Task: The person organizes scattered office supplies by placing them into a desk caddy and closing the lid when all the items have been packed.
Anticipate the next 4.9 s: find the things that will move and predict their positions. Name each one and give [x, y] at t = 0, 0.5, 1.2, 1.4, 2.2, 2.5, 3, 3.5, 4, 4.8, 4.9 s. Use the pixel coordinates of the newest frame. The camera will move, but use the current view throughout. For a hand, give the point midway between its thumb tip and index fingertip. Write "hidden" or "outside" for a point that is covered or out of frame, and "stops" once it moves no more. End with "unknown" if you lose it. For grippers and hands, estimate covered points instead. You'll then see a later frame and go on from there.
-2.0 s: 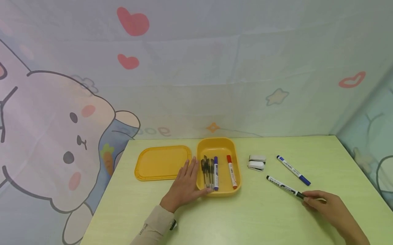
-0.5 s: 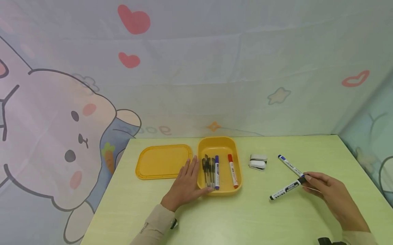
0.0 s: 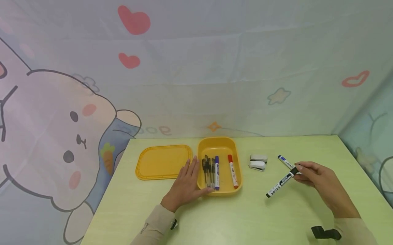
black-capped whiteboard marker: [283, 182] [271, 175] [257, 168] [253, 166] [240, 167] [238, 169] [232, 174] [222, 167] stops
right hand: [288, 164] [276, 156] [261, 148] [256, 147] [241, 147] [238, 150] [235, 156] [239, 157] [250, 160] [268, 163] [271, 164]

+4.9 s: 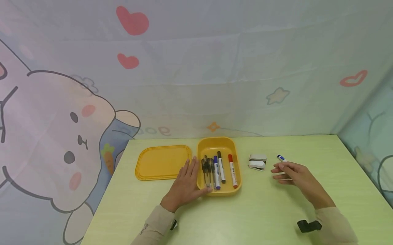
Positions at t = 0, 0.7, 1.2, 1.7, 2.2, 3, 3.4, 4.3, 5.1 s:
blue-capped whiteboard marker: [294, 169] [294, 169] [294, 169] [294, 169] [294, 170] [294, 170] [296, 169] [293, 171] [284, 171]
right hand: [270, 163] [286, 168] [295, 173] [303, 171] [300, 174] [294, 174] [298, 172] [301, 162] [286, 154]

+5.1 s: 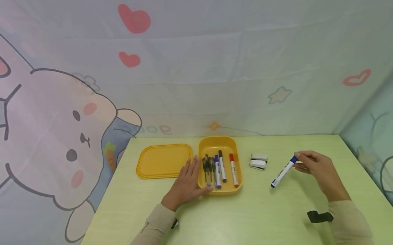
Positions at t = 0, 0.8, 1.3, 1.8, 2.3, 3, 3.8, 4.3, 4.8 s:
blue-capped whiteboard marker: [285, 171] [260, 162] [246, 162] [238, 166] [227, 173] stops
right hand: [287, 154] [263, 144] [248, 144] [238, 145] [234, 149] [238, 152] [248, 155] [255, 157] [258, 156]

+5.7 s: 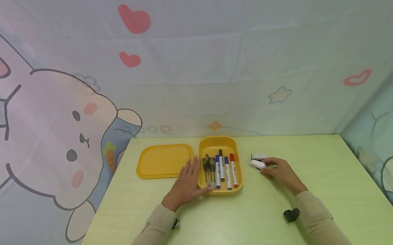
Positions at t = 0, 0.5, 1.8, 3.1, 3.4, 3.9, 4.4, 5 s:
small white stapler: [258, 165] [258, 163] [253, 155] [223, 146] [218, 145] [211, 150] stops
right hand: [255, 163] [254, 162] [249, 153] [222, 144] [216, 142] [219, 139] [238, 141] [249, 144]

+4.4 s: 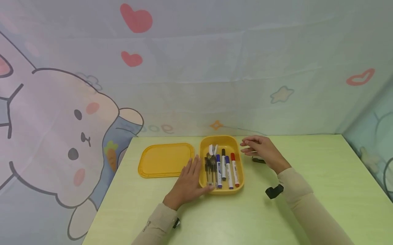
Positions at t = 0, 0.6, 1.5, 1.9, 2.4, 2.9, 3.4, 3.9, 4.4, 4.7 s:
small grey and black stapler: [259, 159] [259, 159] [259, 159] [259, 159] [259, 159] [260, 157] [261, 157] [259, 152] [251, 146] [244, 143]
right hand: [239, 140] [250, 144] [262, 152] [264, 152] [264, 152] [262, 152] [262, 152] [261, 147] [253, 141] [246, 139]

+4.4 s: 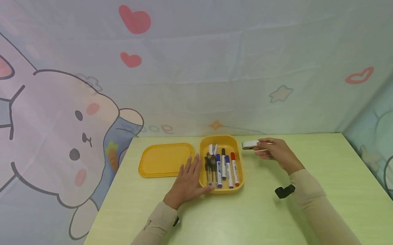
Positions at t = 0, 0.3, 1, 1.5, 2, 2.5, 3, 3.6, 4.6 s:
small grey and black stapler: [251, 145] [244, 143] [231, 142] [225, 149] stops
right hand: [253, 141] [246, 138] [233, 137] [231, 137] [240, 141] [246, 146] [251, 150] [253, 154] [253, 159]

